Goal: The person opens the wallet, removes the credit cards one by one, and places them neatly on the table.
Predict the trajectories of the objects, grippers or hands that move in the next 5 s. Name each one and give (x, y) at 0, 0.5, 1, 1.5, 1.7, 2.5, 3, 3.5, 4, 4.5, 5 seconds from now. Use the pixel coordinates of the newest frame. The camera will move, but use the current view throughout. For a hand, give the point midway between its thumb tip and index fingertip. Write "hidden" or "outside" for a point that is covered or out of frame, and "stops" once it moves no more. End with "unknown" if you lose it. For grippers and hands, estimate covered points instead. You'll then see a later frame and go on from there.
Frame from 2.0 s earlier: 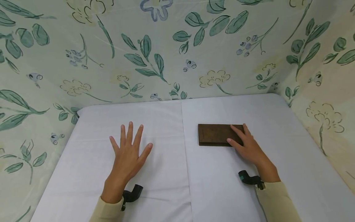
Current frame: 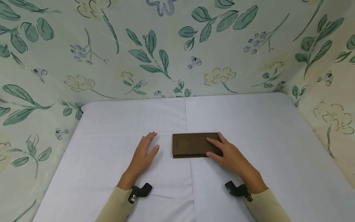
brown leather wallet: (197, 145) (187, 150) (183, 152) (179, 155) (178, 154) (178, 154) (178, 155) (177, 155) (177, 152) (177, 147) (177, 145)
left hand: (160, 140) (160, 141) (162, 143) (164, 147) (164, 147) (164, 146) (160, 143) (160, 143) (161, 143) (158, 143) (158, 142)
right hand: (210, 147) (202, 152) (197, 154) (194, 158) (196, 158) (199, 157) (199, 154) (198, 149) (197, 140) (199, 135) (200, 133)

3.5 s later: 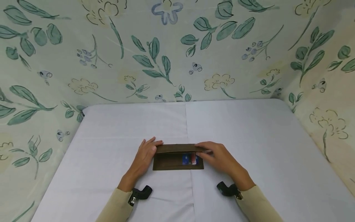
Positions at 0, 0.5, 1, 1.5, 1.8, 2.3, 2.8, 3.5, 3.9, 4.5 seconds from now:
brown leather wallet: (178, 157) (178, 154) (177, 149) stops
right hand: (199, 151) (198, 142) (200, 138) stops

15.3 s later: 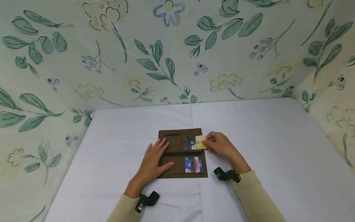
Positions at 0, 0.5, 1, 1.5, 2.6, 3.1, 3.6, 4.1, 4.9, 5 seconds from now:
yellow credit card: (201, 142) (202, 143) (202, 143) (203, 143) (206, 140) (209, 136) (214, 129) (217, 127) (215, 124) (214, 125)
right hand: (207, 143) (209, 143) (210, 145) (212, 144) (219, 139) (223, 136) (227, 130) (230, 127) (228, 124) (228, 125)

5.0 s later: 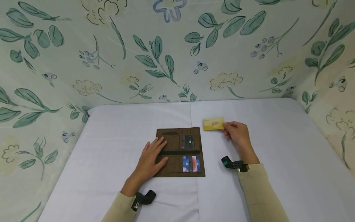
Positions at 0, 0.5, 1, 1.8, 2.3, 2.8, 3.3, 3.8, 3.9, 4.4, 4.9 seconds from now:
right hand: (227, 124) (226, 125) (226, 125) (226, 125) (225, 125) (226, 125) (225, 125) (216, 127) (213, 128) (202, 135) (199, 138)

